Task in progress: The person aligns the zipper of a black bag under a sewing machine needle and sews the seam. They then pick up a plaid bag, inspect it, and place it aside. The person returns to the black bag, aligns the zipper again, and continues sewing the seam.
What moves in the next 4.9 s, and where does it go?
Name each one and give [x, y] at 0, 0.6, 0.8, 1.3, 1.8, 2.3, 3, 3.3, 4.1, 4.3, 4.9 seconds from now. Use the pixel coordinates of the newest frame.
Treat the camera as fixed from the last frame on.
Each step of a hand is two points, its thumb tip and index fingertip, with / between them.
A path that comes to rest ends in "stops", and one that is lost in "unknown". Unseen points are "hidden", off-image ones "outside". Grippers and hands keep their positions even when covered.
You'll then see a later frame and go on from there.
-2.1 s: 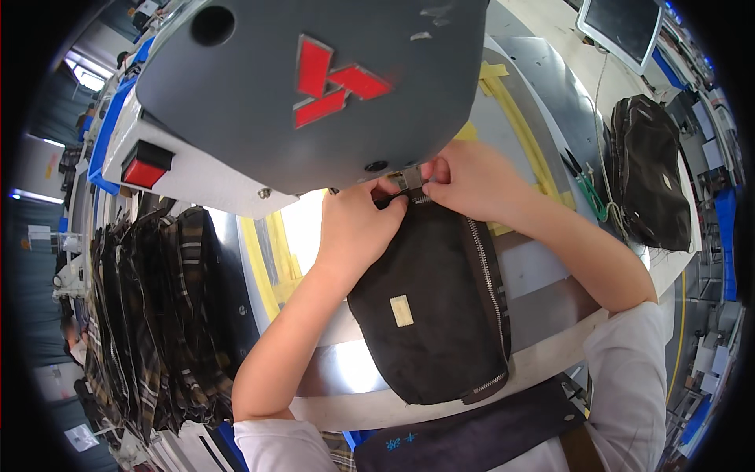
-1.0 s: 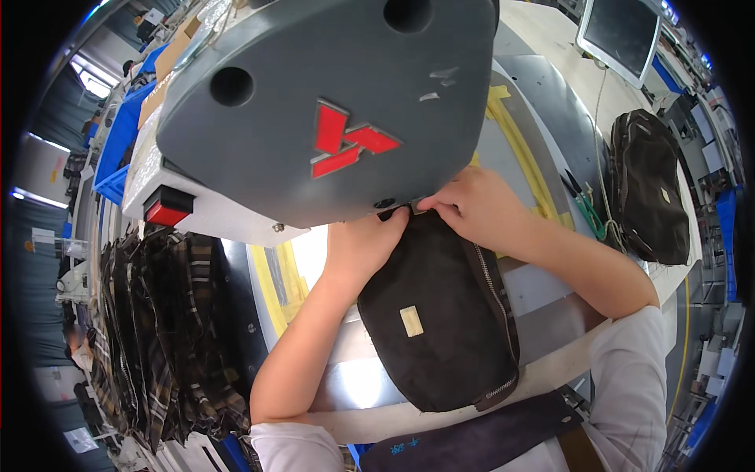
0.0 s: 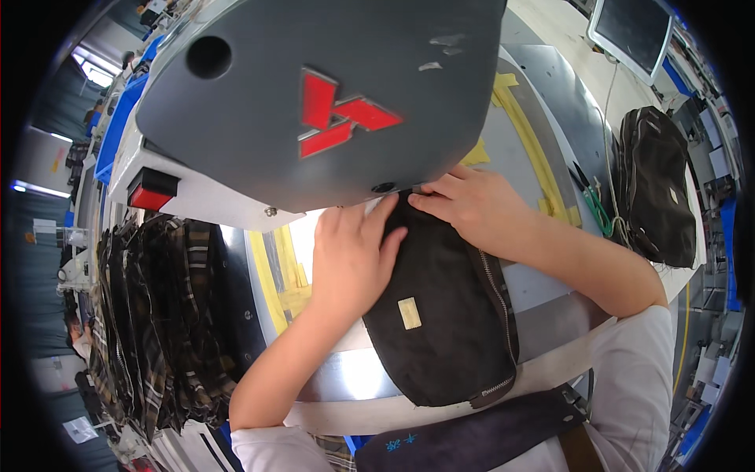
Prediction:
black zippered bag with gold label: [441, 304] [438, 304] [437, 304] [435, 305] [433, 303] [429, 303] [427, 304] [427, 304] [426, 304] [426, 302] [426, 295]
left hand: [396, 233]/[391, 201] [408, 250]/[406, 210] [410, 250]/[407, 210] [408, 250]/[406, 208] [404, 250]/[406, 210] [404, 249]/[406, 206] [405, 247]/[405, 205] [404, 248]/[404, 205] [399, 247]/[400, 203] [398, 243]/[398, 202] [397, 229]/[392, 192]
right hand: [438, 212]/[421, 200] [439, 190]/[449, 180] [435, 193]/[439, 181] [436, 195]/[438, 182] [440, 188]/[435, 182] [438, 195]/[433, 198] [450, 215]/[429, 195] [452, 219]/[428, 195] [451, 218]/[427, 194] [449, 214]/[427, 191] [446, 202]/[423, 179]

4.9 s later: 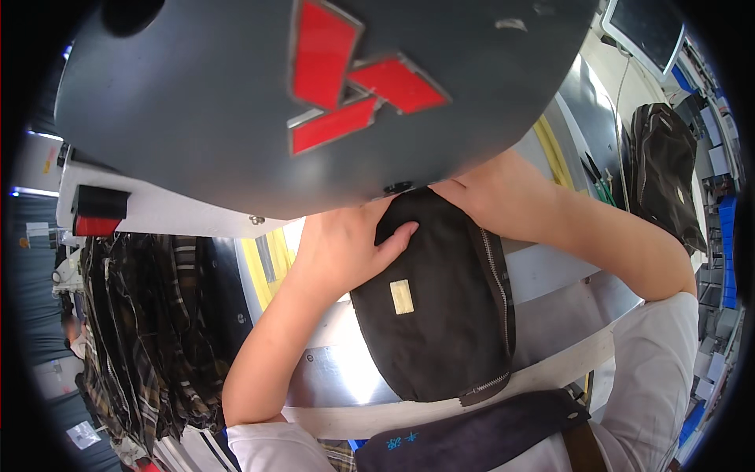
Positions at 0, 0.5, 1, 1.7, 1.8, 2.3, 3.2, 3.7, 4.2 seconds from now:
black zippered bag with gold label: [434, 294] [436, 293] [442, 300] [441, 298] [439, 295] [438, 293] [428, 367] [430, 375] [424, 374]
green-handled thread snips: [600, 185] [600, 185] [600, 185] [600, 185] [600, 185] [600, 185] [600, 185] [608, 190] [451, 250]
left hand: [403, 222]/[398, 182] [402, 223]/[400, 182] [410, 240]/[405, 199] [408, 232]/[402, 193] [406, 224]/[399, 187] [404, 218]/[400, 184] [427, 288]/[416, 281] [435, 314]/[432, 292] [437, 316]/[435, 293]
right hand: [457, 193]/[432, 168] [457, 195]/[433, 170] [463, 212]/[439, 185] [463, 207]/[439, 182] [461, 199]/[437, 173] [460, 195]/[435, 169] [476, 312]/[465, 302] [602, 195]/[598, 174] [465, 247]/[475, 229]

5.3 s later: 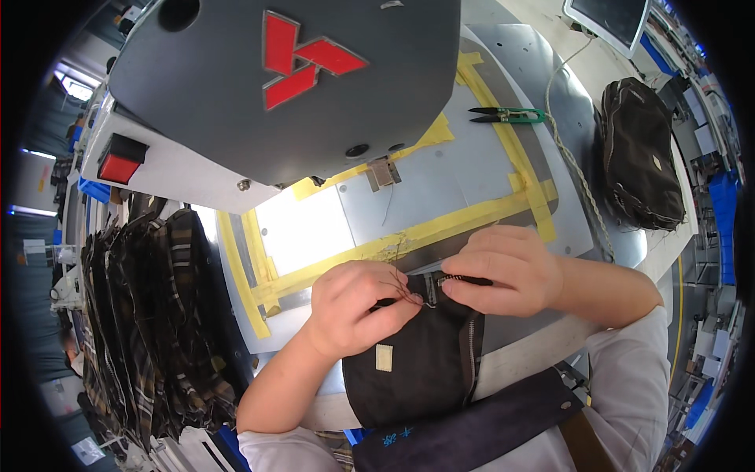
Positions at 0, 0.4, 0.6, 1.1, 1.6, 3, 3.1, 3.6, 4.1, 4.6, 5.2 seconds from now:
black zippered bag with gold label: [414, 348] [418, 336] [419, 337] [411, 327] [462, 337] [439, 314] [438, 315] [437, 318] stops
left hand: [412, 301]/[412, 303] [414, 267]/[409, 260] [414, 267]/[407, 267] [378, 239]/[375, 246] [398, 301]/[394, 251] [404, 246]/[394, 234] [401, 241]/[391, 230] [397, 241]/[393, 233] [391, 241]/[389, 240] [387, 238]/[385, 240] [394, 242]/[387, 235]
right hand: [460, 287]/[455, 283] [442, 256]/[443, 247] [440, 250]/[441, 247] [435, 273]/[421, 235] [434, 300]/[426, 280] [414, 212]/[408, 211] [413, 215]/[407, 215] [409, 218]/[404, 219] [412, 236]/[404, 226] [421, 247]/[415, 240] [433, 235]/[429, 227]

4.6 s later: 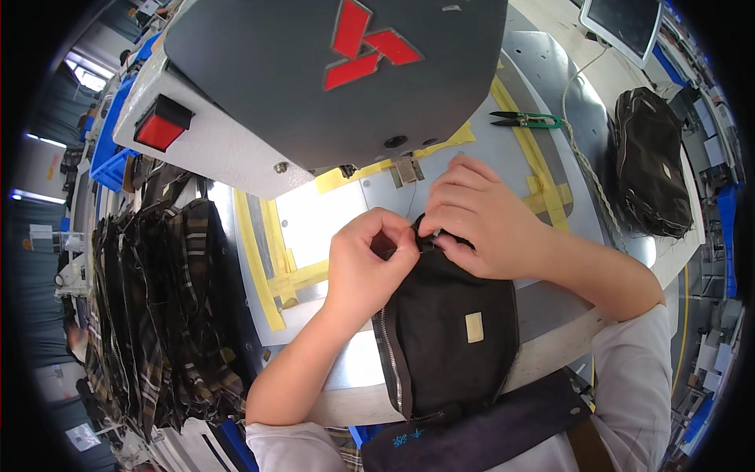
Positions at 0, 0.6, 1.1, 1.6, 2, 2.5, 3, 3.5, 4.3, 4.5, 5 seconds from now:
left hand: [410, 234]/[408, 236] [418, 238]/[411, 231] [417, 229]/[412, 223] [416, 233]/[417, 220] [420, 247]/[425, 240] [415, 246]/[412, 237] [417, 250]/[409, 249] [418, 253]/[424, 240] [422, 242]/[411, 230] stops
right hand: [444, 244]/[439, 236] [456, 232]/[453, 224] [457, 225]/[452, 220] [445, 237]/[447, 232] [443, 223]/[442, 209] [447, 246]/[442, 239] [454, 259]/[451, 253] [443, 261]/[444, 253] [443, 238]/[438, 227] [445, 238]/[447, 228] [445, 232]/[452, 221]

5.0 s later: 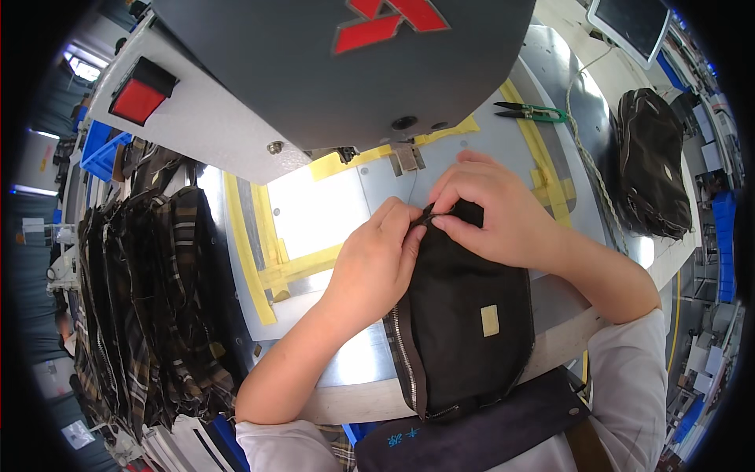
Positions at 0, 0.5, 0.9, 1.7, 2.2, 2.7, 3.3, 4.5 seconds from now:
black zippered bag with gold label: [460, 313] [460, 319] [460, 319] [456, 315] [458, 313] [456, 312] [449, 273] [451, 270]
left hand: [419, 232]/[414, 219] [420, 245]/[422, 233] [420, 250]/[428, 234] [432, 248]/[408, 248] [429, 247]/[415, 241] [421, 234]/[410, 234] [388, 170]/[381, 169] [376, 183]/[397, 169]
right hand: [444, 224]/[452, 213] [450, 249]/[455, 245] [456, 262]/[464, 267] [437, 232]/[441, 219] [437, 226]/[446, 221] [436, 216]/[441, 209] [428, 161]/[433, 156] [421, 156]/[423, 151]

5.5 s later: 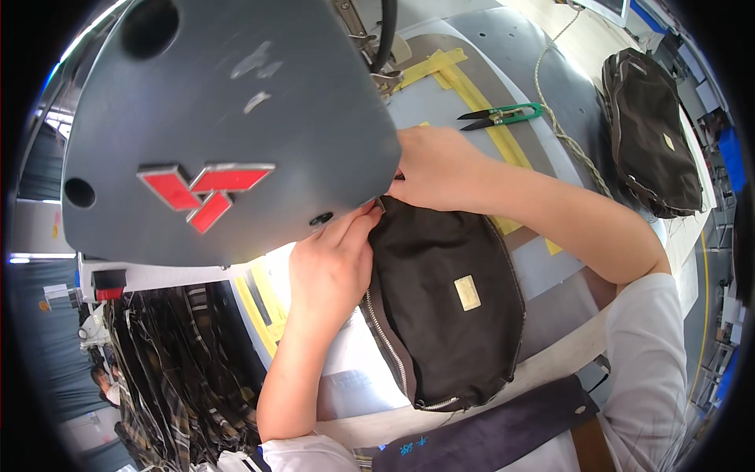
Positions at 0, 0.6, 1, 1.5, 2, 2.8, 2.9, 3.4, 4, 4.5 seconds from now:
left hand: [359, 236]/[374, 215] [387, 239]/[386, 203] [389, 239]/[386, 203] [387, 246]/[390, 211] [364, 234]/[372, 209] [354, 237]/[377, 212] [352, 239]/[383, 213] [352, 239]/[371, 214] [353, 244]/[372, 217] [359, 237]/[374, 216]
right hand: [393, 183]/[396, 176] [387, 178]/[394, 172] [395, 183]/[390, 180] [414, 201]/[406, 192] [414, 210]/[407, 199] [410, 211]/[405, 197] [409, 211]/[404, 198] [412, 208]/[404, 195] [414, 207]/[415, 202] [423, 207]/[421, 202]

